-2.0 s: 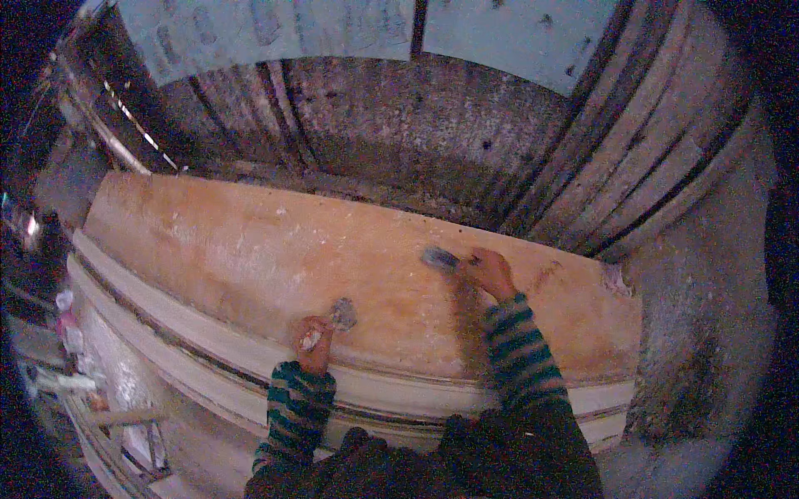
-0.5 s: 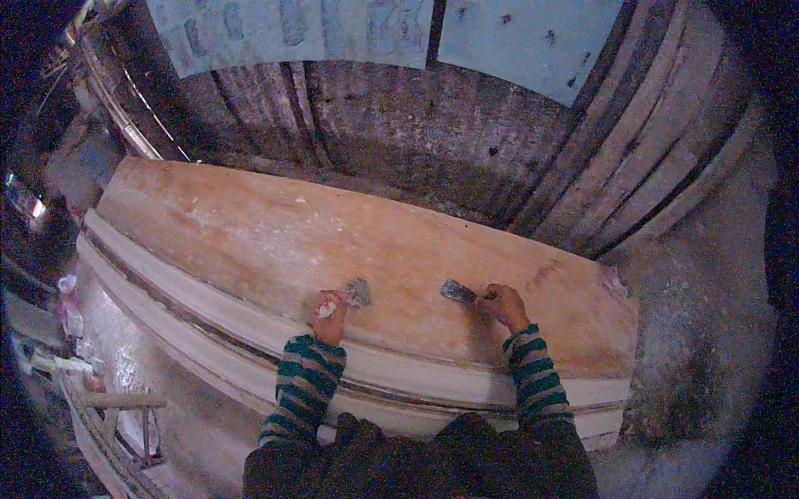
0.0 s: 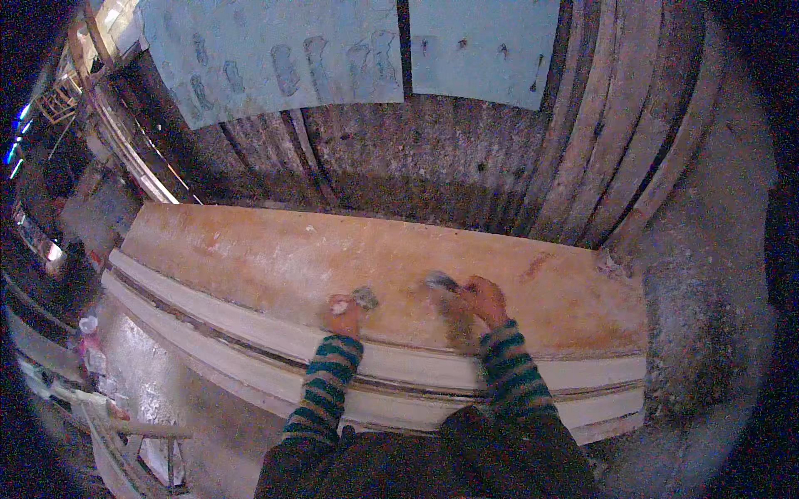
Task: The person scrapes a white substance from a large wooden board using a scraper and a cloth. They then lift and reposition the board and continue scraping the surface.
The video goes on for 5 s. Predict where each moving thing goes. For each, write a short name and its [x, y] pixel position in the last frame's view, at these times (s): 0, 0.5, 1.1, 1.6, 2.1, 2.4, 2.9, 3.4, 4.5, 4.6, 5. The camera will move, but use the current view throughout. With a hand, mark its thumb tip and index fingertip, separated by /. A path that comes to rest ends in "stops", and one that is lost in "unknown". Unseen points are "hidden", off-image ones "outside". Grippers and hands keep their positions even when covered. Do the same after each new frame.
metal scraper: [451, 286] [543, 343] [520, 342] [484, 347] [465, 326] [482, 327] [500, 331] [496, 334] [487, 315] [491, 316] [489, 379]
small worn paintbrush: [358, 299] [453, 289] [446, 297] [269, 259] [340, 303] [289, 244] [447, 245] [306, 222] [304, 239] [328, 235] [258, 244]
left hand: [364, 299]/[360, 298] [443, 278]/[439, 276] [435, 283]/[430, 276] [282, 261]/[280, 256] [328, 280]/[327, 272] [308, 246]/[306, 241] [436, 238]/[434, 233] [312, 212]/[310, 205] [301, 235]/[293, 234] [324, 233]/[314, 231] [263, 242]/[261, 237]
right hand: [461, 295]/[470, 293] [547, 357]/[553, 357] [526, 357]/[532, 355] [491, 366]/[500, 364] [470, 345]/[480, 344] [489, 341]/[497, 341] [505, 350]/[514, 348] [500, 350]/[509, 348] [498, 330]/[505, 328] [501, 335]/[510, 333] [490, 403]/[501, 401]

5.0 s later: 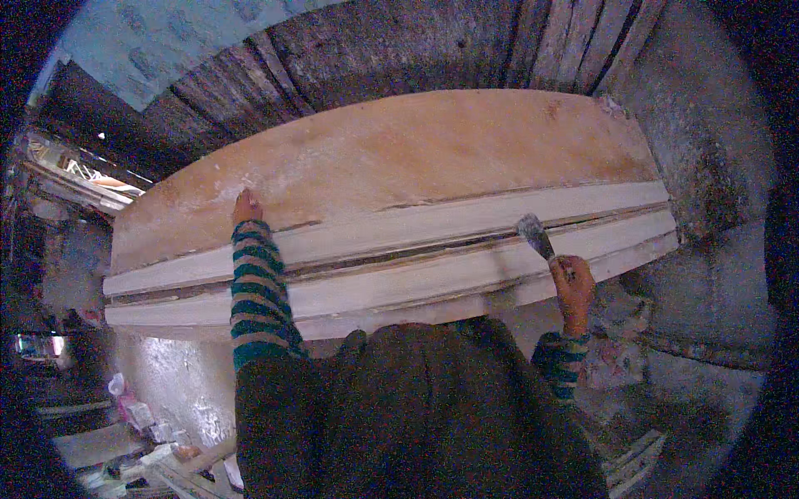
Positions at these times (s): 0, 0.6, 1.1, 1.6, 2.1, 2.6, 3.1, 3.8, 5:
metal scraper: [542, 243] [476, 261] [474, 237] [460, 174] [405, 174] [406, 174] [386, 173] [332, 195] [493, 137]
small worn paintbrush: [251, 200] [378, 191] [244, 208] [281, 200] [258, 252] [266, 249] [265, 244] [263, 245] [438, 140]
left hand: [256, 194]/[251, 191] [374, 182]/[372, 177] [245, 207]/[240, 201] [283, 204]/[281, 198] [248, 256]/[243, 257] [247, 263]/[247, 258] [244, 262]/[245, 265] [242, 263]/[244, 261] [437, 146]/[433, 139]
right hand: [551, 264]/[558, 261] [492, 278]/[502, 272] [486, 252]/[495, 246] [472, 179]/[480, 173] [418, 178]/[422, 172] [416, 179]/[422, 172] [394, 182]/[403, 177] [348, 200]/[354, 195] [499, 150]/[505, 150]

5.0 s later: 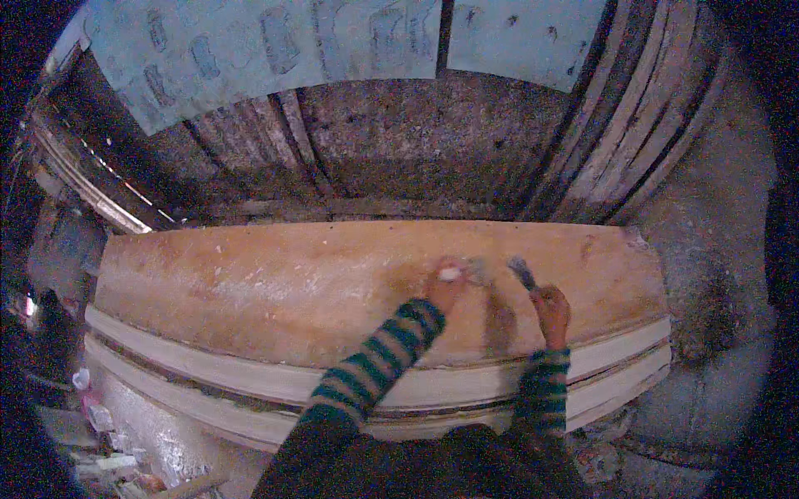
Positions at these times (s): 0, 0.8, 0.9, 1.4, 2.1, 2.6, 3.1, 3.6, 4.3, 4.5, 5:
metal scraper: [527, 279] [525, 318] [524, 316] [532, 312] [532, 318] [532, 320] [534, 318] [529, 319] [542, 323] [527, 314] [406, 341]
small worn paintbrush: [468, 271] [258, 261] [311, 251] [426, 247] [402, 239] [244, 244] [427, 240] [254, 272] [352, 284] [228, 288] [318, 295]
left hand: [466, 276]/[464, 269] [266, 261]/[264, 255] [312, 247]/[311, 241] [411, 237]/[410, 235] [387, 238]/[386, 234] [253, 241]/[249, 237] [416, 242]/[414, 234] [254, 261]/[256, 259] [330, 290]/[327, 283] [237, 285]/[234, 281] [316, 294]/[314, 289]
right hand: [530, 297]/[535, 296] [528, 335]/[534, 331] [529, 333]/[533, 329] [533, 331]/[538, 327] [531, 333]/[535, 330] [534, 336]/[538, 334] [535, 334]/[539, 333] [531, 334]/[533, 332] [529, 330]/[531, 327] [531, 332]/[533, 329] [415, 354]/[423, 347]

